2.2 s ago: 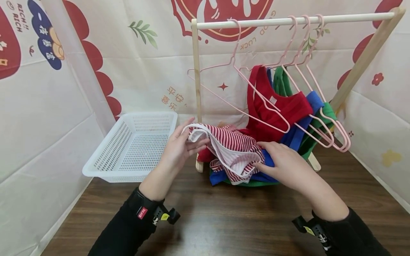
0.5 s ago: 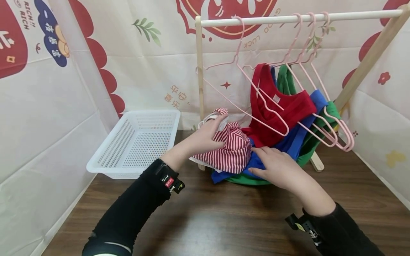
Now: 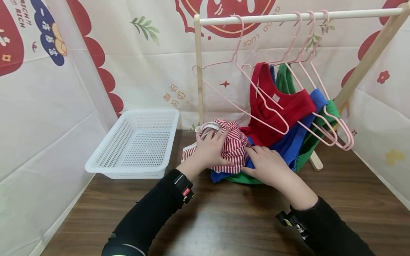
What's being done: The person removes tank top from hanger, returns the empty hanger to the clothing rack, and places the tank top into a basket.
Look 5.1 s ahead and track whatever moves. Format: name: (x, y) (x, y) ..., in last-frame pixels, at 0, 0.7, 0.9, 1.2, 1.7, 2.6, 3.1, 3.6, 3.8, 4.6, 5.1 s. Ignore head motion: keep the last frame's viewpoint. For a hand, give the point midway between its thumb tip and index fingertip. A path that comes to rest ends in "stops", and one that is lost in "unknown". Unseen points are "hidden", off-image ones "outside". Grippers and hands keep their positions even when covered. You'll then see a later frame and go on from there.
red and white striped tank top: (224, 146) (227, 143) (227, 142) (225, 139) (217, 135) (200, 131) (180, 119) (152, 115) (149, 123) (148, 141) (153, 145)
left hand: (239, 146) (237, 151) (234, 148) (227, 141) (217, 129) (196, 125) (172, 115) (145, 113) (142, 118) (145, 135) (150, 135)

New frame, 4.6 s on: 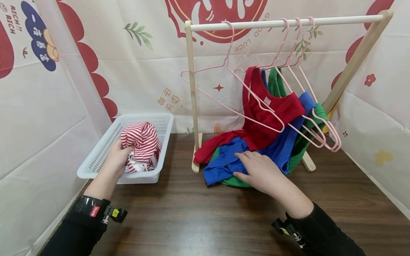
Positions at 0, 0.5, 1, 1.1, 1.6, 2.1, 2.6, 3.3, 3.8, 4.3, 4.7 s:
red and white striped tank top: (142, 145) (147, 149) (152, 148) (153, 148) (154, 151) (152, 150) (155, 151) (144, 155) stops
left hand: (139, 139) (144, 139) (158, 139) (160, 138) (161, 146) (162, 154) (165, 147) (197, 133) (201, 128) (200, 133) (200, 138)
right hand: (241, 165) (240, 166) (238, 163) (237, 163) (234, 164) (234, 165) (233, 163) (229, 154) (250, 134) (294, 113) (303, 105)

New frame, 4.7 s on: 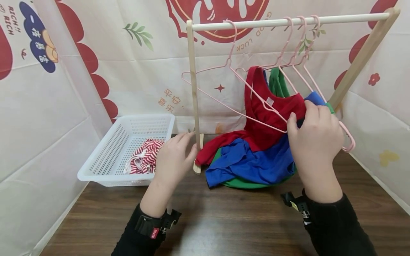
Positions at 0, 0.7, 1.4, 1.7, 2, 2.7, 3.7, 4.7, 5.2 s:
red tank top: (263, 117) (263, 117) (263, 117) (262, 117) (261, 115) (261, 115) (264, 123) (260, 130) (258, 134)
pink hanger: (281, 89) (281, 88) (280, 88) (279, 86) (278, 83) (278, 83) (279, 92) (269, 108) (264, 117)
right hand: (308, 106) (310, 116) (309, 114) (308, 111) (308, 108) (309, 111) (315, 121) (312, 131) (310, 137)

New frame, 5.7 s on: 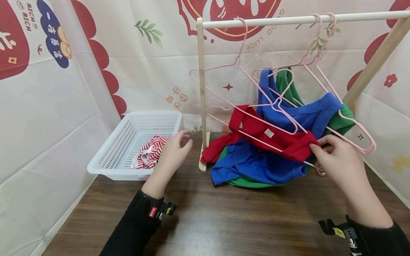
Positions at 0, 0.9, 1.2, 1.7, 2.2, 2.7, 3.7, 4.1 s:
red tank top: (263, 137) (261, 143) (258, 146) (254, 150) (251, 153) (249, 154) (244, 157) (243, 158)
pink hanger: (269, 122) (265, 132) (261, 137) (256, 143) (252, 148) (250, 149) (241, 155) (239, 157)
left hand: (198, 136) (201, 133) (204, 134) (215, 137) (217, 146) (216, 149) (210, 162) (208, 167)
right hand: (319, 145) (320, 152) (315, 154) (308, 158) (304, 162) (301, 163) (291, 166) (290, 165)

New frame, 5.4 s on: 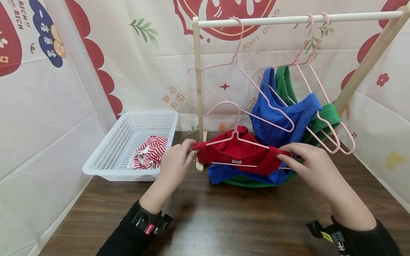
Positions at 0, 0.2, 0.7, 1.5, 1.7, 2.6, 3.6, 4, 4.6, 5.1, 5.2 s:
pink hanger: (236, 149) (240, 147) (247, 150) (251, 152) (250, 152) (248, 158) (264, 153) (268, 151) stops
left hand: (203, 148) (206, 147) (212, 151) (217, 153) (221, 153) (222, 155) (211, 152) (201, 146) (194, 141) stops
right hand: (284, 155) (285, 150) (278, 149) (270, 149) (270, 149) (266, 157) (286, 149) (290, 147) (295, 148) stops

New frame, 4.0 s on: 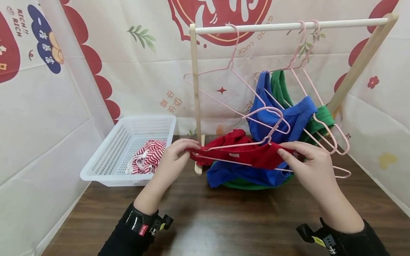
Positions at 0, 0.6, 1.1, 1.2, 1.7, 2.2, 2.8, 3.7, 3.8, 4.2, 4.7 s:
red tank top: (237, 151) (236, 152) (236, 151) (236, 151) (234, 152) (231, 159) stops
pink hanger: (266, 153) (269, 153) (270, 152) (269, 152) (257, 151) (249, 153) (247, 154) (243, 150) (240, 148) (234, 146) (227, 142)
left hand: (200, 149) (193, 145) (192, 146) (193, 147) (194, 149) (199, 154) (202, 156) (190, 147) (188, 147) (183, 146) (176, 144)
right hand: (287, 148) (291, 149) (292, 147) (291, 147) (276, 146) (267, 146) (266, 146) (266, 147) (267, 147) (270, 148) (273, 148)

